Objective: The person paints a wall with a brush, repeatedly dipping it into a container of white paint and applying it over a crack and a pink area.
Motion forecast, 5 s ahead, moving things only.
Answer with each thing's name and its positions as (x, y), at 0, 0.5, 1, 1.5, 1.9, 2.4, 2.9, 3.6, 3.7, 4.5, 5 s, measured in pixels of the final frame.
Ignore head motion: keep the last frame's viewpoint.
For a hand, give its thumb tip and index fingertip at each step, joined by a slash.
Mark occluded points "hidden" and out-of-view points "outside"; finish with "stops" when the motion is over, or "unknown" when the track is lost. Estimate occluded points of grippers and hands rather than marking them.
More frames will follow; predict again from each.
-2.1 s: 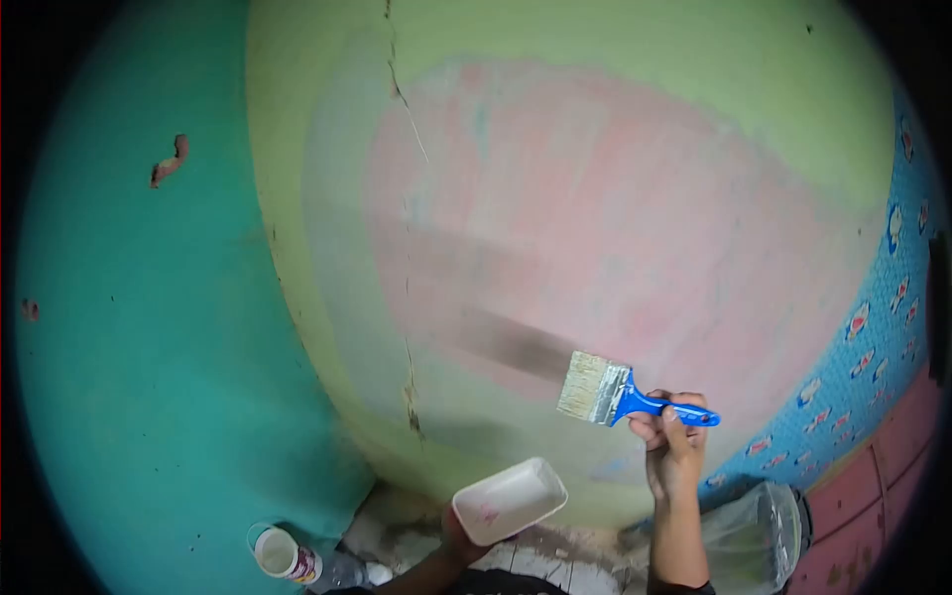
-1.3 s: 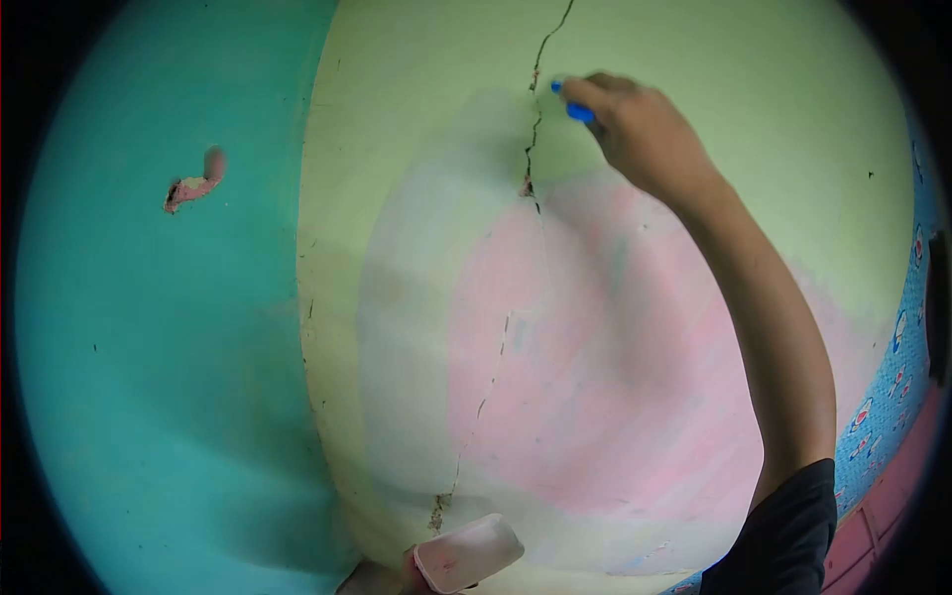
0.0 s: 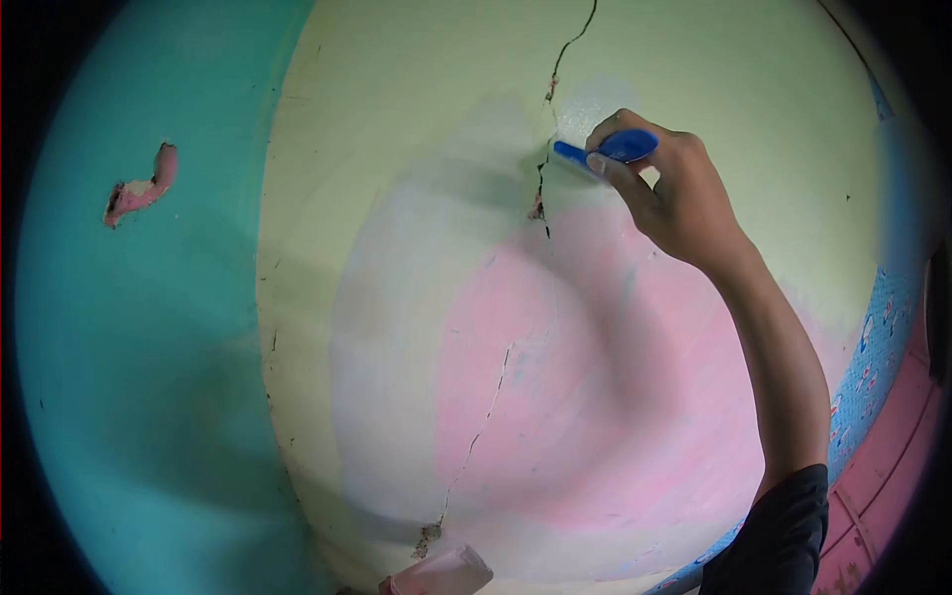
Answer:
blue-handled paintbrush: (592, 155) (571, 43) (605, 34) (538, 84) (429, 184) (481, 61) outside (609, 80) (561, 177) (618, 253) (616, 265)
left hand: outside/(433, 575) outside/(430, 567) (426, 588)/(430, 563) (422, 584)/(431, 561) (418, 584)/(431, 562) (409, 580)/(426, 562) (403, 578)/(424, 561) (398, 575)/(425, 562) (398, 574)/(425, 561) (393, 575)/(426, 567) (407, 584)/(429, 570)
right hand: (603, 164)/(594, 142) (584, 54)/(566, 36) (612, 22)/(614, 15) (547, 68)/(548, 58) (462, 196)/(436, 174) (517, 74)/(489, 51) (550, 17)/outside (621, 91)/(617, 78) (578, 192)/(572, 176) (629, 261)/(625, 242) (629, 278)/(623, 256)

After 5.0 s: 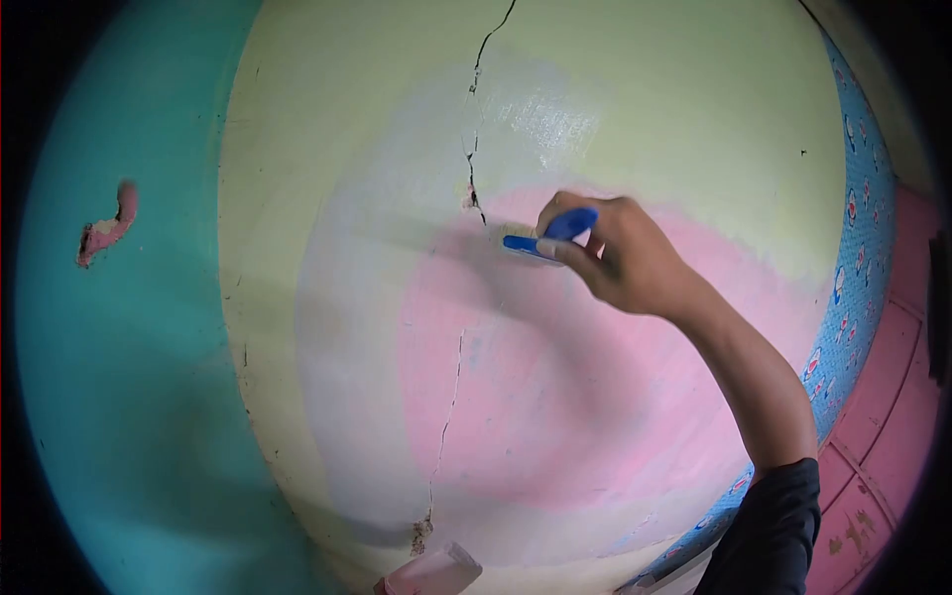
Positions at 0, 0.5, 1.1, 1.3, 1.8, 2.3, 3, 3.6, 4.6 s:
blue-handled paintbrush: (541, 241) (553, 214) (553, 212) (532, 300) (606, 150) (696, 104) (706, 123) (605, 515) (666, 546)
rectangular plastic paint container: (433, 573) (434, 575) (439, 577) (444, 577) (465, 577) (493, 592) outside outside (604, 557)
left hand: (403, 580)/(423, 564) outside/(423, 570) outside/(426, 573) (401, 582)/(427, 568) (406, 585)/(440, 571) outside/(475, 592) outside outside/(489, 589) (551, 559)/(577, 538)
right hand: (556, 251)/(547, 231) (570, 233)/(561, 218) (579, 234)/(558, 217) (542, 321)/(540, 306) (618, 174)/(600, 153) (701, 110)/(697, 98) (706, 132)/(708, 115) (619, 513)/(617, 504) (683, 537)/(690, 531)

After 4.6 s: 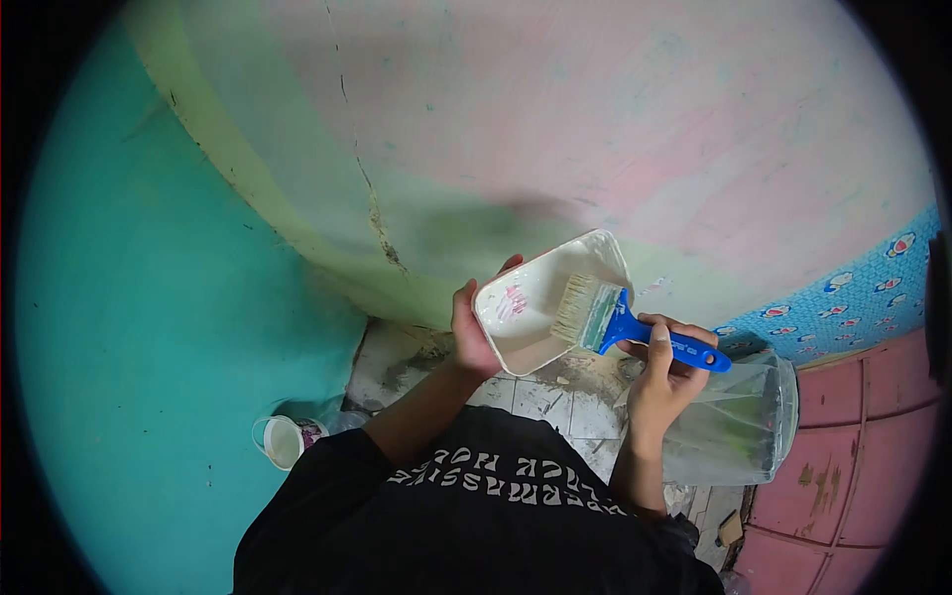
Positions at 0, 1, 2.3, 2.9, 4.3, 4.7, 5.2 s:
blue-handled paintbrush: (631, 327) (599, 321) (490, 279) (478, 155) hidden hidden hidden
rectangular plastic paint container: (550, 302) (562, 335) (434, 278) (380, 265) (357, 256) (343, 255) (328, 246)
left hand: (470, 278)/(521, 258) (489, 307)/(535, 290) (368, 270)/(414, 255) (323, 253)/(373, 242) (307, 257)/(346, 238) (315, 271)/(339, 238) (300, 249)/(336, 229)
right hand: (661, 328)/(676, 324) (617, 313)/(637, 315) (528, 261)/(536, 257) (525, 162)/(551, 144) unknown

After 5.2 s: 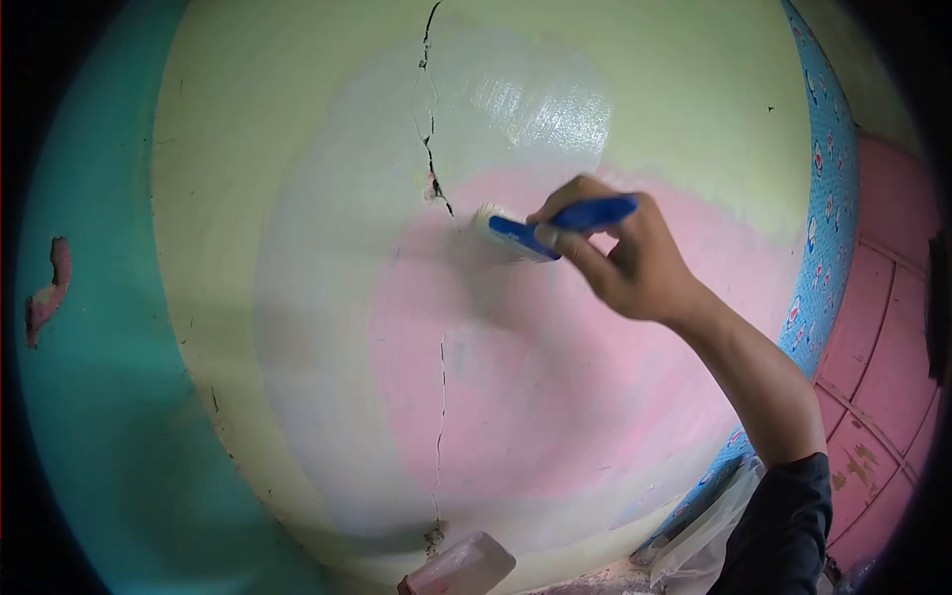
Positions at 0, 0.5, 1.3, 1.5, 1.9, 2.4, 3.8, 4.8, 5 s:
blue-handled paintbrush: (544, 234) (612, 17) (512, 94) (470, 149) (487, 18) outside (660, 99) (699, 98) (673, 160)
rectangular plastic paint container: (461, 568) (447, 573) (442, 574) (444, 573) (447, 577) (440, 569) (480, 546) (529, 561) (531, 561)
left hand: (441, 577)/(454, 554) (410, 573)/(434, 557) (421, 585)/(432, 567) (421, 586)/(435, 568) (413, 587)/(432, 569) (401, 584)/(426, 565) (478, 577)/(466, 552) (510, 589)/(512, 566) (497, 593)/(508, 569)
right hand: (553, 236)/(547, 220) (620, 21)/(617, 13) (527, 107)/(511, 83) (468, 151)/(459, 126) (482, 26)/(489, 12) outside (668, 117)/(668, 100) (707, 97)/(705, 88) (681, 187)/(677, 176)

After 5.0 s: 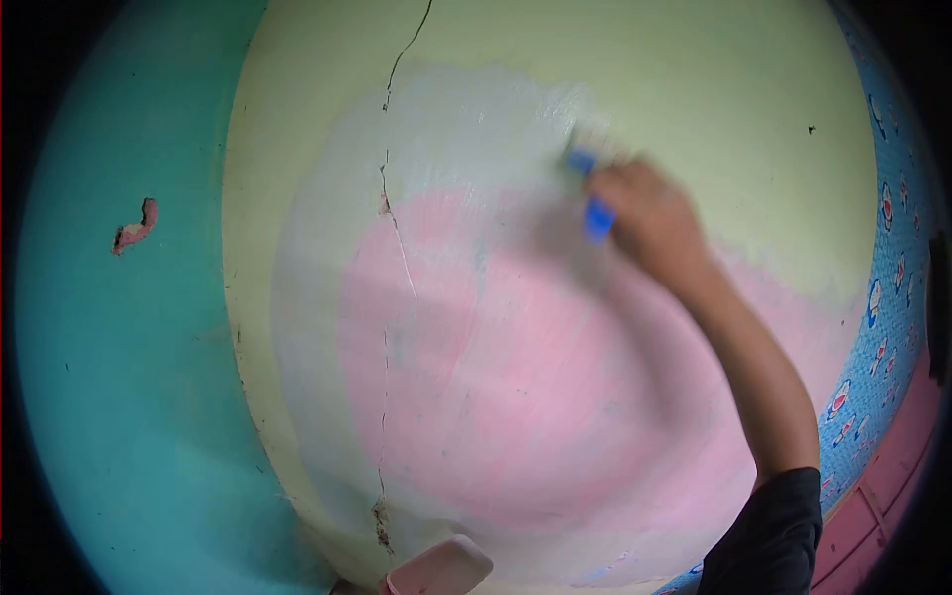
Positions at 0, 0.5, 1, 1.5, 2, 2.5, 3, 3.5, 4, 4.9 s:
blue-handled paintbrush: (589, 174) (686, 88) (620, 166) (575, 277) (576, 295) (643, 163) (682, 93) (654, 139) (532, 298) (603, 66)
rectangular plastic paint container: (440, 568) (443, 570) (445, 572) (447, 573) (454, 577) (453, 581) (453, 583) (456, 586) (446, 587) (404, 570)
right hand: (608, 206)/(590, 191) (684, 94)/(687, 85) (629, 158)/(626, 147) (589, 289)/(583, 268) (598, 319)/(581, 298) (652, 183)/(644, 160) (686, 107)/(687, 91) (669, 128)/(667, 118) (551, 306)/(546, 291) (594, 74)/(596, 59)

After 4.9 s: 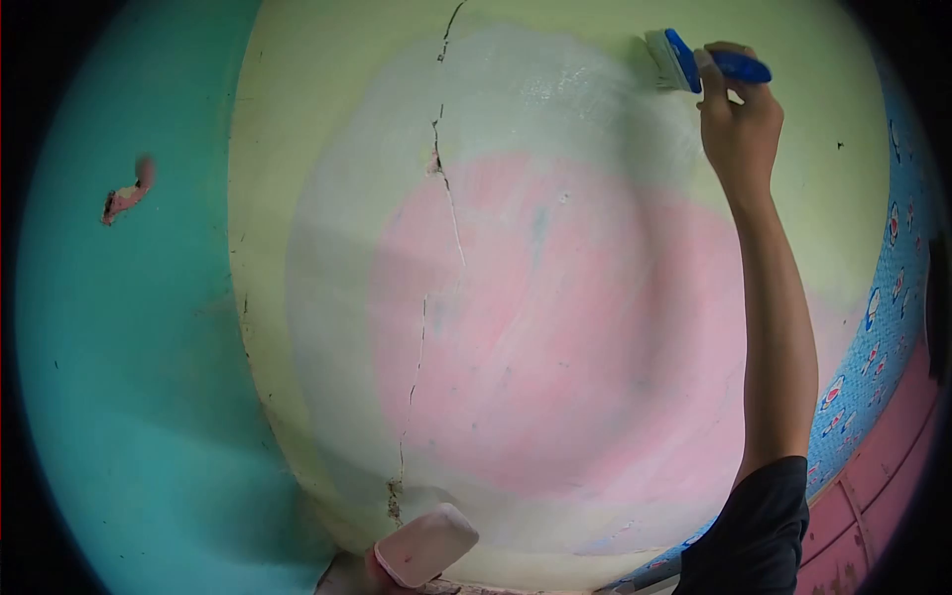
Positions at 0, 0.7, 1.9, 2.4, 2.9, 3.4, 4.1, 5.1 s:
blue-handled paintbrush: (698, 62) (615, 58) (606, 230) (632, 332) (783, 141) (714, 210) (714, 187) (660, 262)
rectangular plastic paint container: (425, 546) (380, 544) (400, 545) (461, 550) (488, 553) (511, 566) (514, 564) (535, 578)
left hand: (363, 542)/(406, 536) (331, 529)/(370, 523) (374, 556)/(401, 534) (406, 546)/(449, 541) (463, 571)/(475, 553) outside/(494, 566) outside/(495, 576) outside/(509, 585)
right hand: (689, 69)/(691, 54) (622, 61)/(620, 42) (620, 228)/(615, 214) (636, 363)/(628, 357) (783, 150)/(788, 137) (722, 203)/(715, 192) (728, 181)/(719, 169) (671, 269)/(659, 247)

